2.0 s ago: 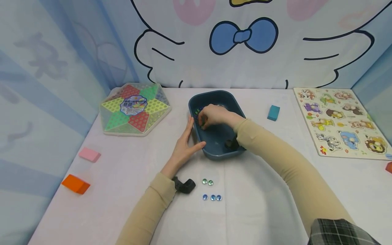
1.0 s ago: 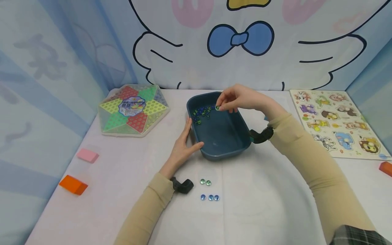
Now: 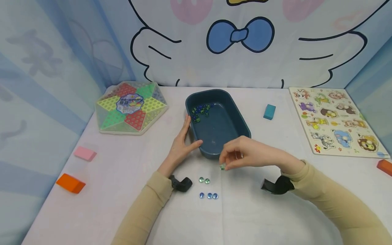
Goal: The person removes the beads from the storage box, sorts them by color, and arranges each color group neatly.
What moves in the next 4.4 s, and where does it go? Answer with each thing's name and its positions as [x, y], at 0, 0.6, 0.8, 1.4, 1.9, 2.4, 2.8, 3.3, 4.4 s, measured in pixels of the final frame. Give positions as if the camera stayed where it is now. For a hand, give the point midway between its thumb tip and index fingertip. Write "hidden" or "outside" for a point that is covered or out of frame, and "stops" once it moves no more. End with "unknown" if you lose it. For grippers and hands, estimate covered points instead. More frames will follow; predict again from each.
green glass bead: [222, 167] [218, 181] [216, 180] [213, 180] stops
right hand: [223, 168] [219, 182] [216, 180] [213, 181] [215, 180] [213, 141] [204, 115] [200, 117] [201, 118]

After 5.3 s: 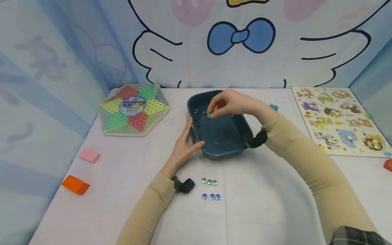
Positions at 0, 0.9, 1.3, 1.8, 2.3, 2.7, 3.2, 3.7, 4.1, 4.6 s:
green glass bead: [209, 116] [228, 168] [224, 183] [221, 181] stops
right hand: [211, 116] [229, 169] [225, 183] [221, 181] [220, 182] [219, 182] [220, 169] [207, 129] [202, 118] [199, 124]

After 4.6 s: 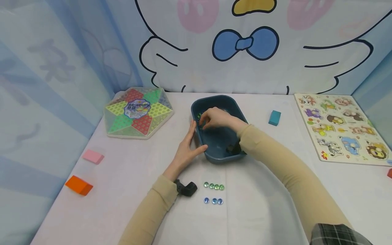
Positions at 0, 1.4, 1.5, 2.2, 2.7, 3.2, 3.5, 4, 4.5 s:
green glass bead: hidden [211, 122] [213, 123] [229, 160] [234, 186] [231, 189] stops
right hand: [202, 127] [213, 123] [216, 124] [231, 161] [235, 187] [232, 190] [231, 188] [231, 188] [228, 172]

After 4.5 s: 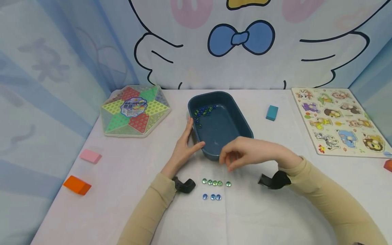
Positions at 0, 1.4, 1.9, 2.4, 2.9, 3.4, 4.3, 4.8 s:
green glass bead: hidden hidden hidden [205, 130] [210, 125] [224, 138] [237, 184] [234, 183]
right hand: [225, 168] [201, 125] [202, 126] [206, 130] [211, 125] [225, 138] [238, 184] [235, 184]

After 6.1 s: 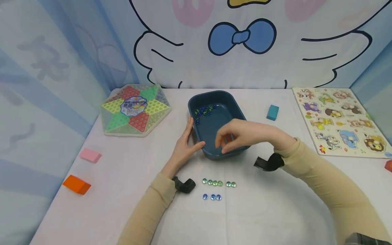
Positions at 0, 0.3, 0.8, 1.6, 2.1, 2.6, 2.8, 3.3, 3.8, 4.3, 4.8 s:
blue glass bead: hidden hidden hidden hidden [200, 123] [204, 124] [206, 123] [216, 127] [226, 148] [227, 184] [224, 194]
right hand: [221, 152] [212, 130] [202, 120] [199, 122] [201, 124] [206, 124] [208, 123] [217, 128] [228, 149] [228, 184] [225, 194]

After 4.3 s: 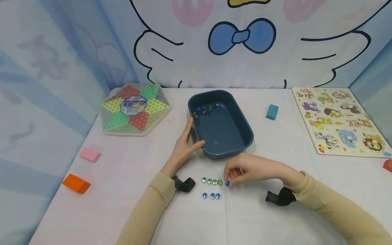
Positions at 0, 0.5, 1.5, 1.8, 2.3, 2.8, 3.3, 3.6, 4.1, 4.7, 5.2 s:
blue glass bead: [227, 183] [224, 193] stops
green glass bead: hidden hidden hidden hidden hidden hidden hidden hidden [199, 122] [212, 118] [232, 138]
right hand: [228, 183] [225, 193] [223, 177] [220, 157] [208, 125] [201, 117] [200, 121] [199, 123] [200, 123] [213, 119] [232, 139]

